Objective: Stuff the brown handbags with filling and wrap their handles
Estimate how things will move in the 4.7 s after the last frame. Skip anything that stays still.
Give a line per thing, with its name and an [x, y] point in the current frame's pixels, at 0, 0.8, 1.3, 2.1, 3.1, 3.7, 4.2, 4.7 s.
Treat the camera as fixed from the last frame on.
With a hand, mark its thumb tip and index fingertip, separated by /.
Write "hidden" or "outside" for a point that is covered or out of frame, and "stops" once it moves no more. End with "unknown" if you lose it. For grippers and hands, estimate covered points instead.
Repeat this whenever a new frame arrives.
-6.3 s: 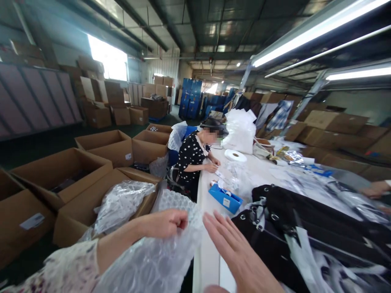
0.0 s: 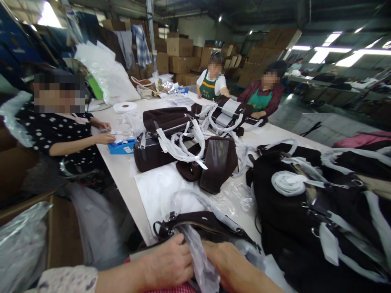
clear air-cushion filling sheet: [199, 259] [199, 249] [188, 247] [204, 249] [202, 242] [201, 239] [198, 239] [202, 240]
dark brown handbag: [200, 232] [199, 235] [191, 236] [193, 231] [196, 232] [195, 230] [197, 231] [199, 233]
coiled white-wrapped strap: hidden hidden hidden hidden hidden outside [231, 287] [225, 280]
left hand: [196, 271]/[191, 270] [173, 255]/[172, 255] [166, 258]/[167, 250] [220, 261]/[229, 267] [203, 246]/[223, 231] [210, 240]/[224, 232] [215, 246]/[224, 233] [211, 254]/[225, 237]
right hand: [216, 263]/[202, 259] [223, 264]/[212, 245] unknown

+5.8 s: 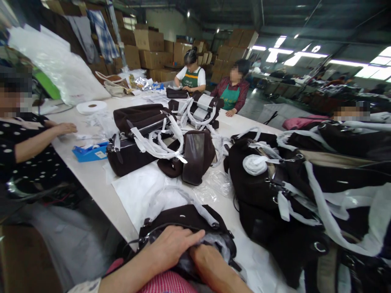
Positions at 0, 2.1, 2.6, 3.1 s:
clear air-cushion filling sheet: [192, 247] [180, 229] [180, 227] [204, 240]
white wrapping strip: hidden outside outside [244, 260]
left hand: [178, 246]/[204, 233] [214, 235]/[223, 233] [213, 232]/[225, 230] [203, 245]/[211, 234]
right hand: [198, 266]/[189, 252] outside outside [243, 263]/[246, 270]

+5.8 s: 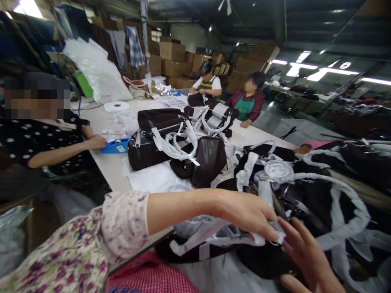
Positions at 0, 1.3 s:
dark brown handbag: [199, 243] [190, 233]
white wrapping strip: [270, 221] [241, 229]
left hand: [275, 241]/[263, 238] [190, 273]/[195, 262]

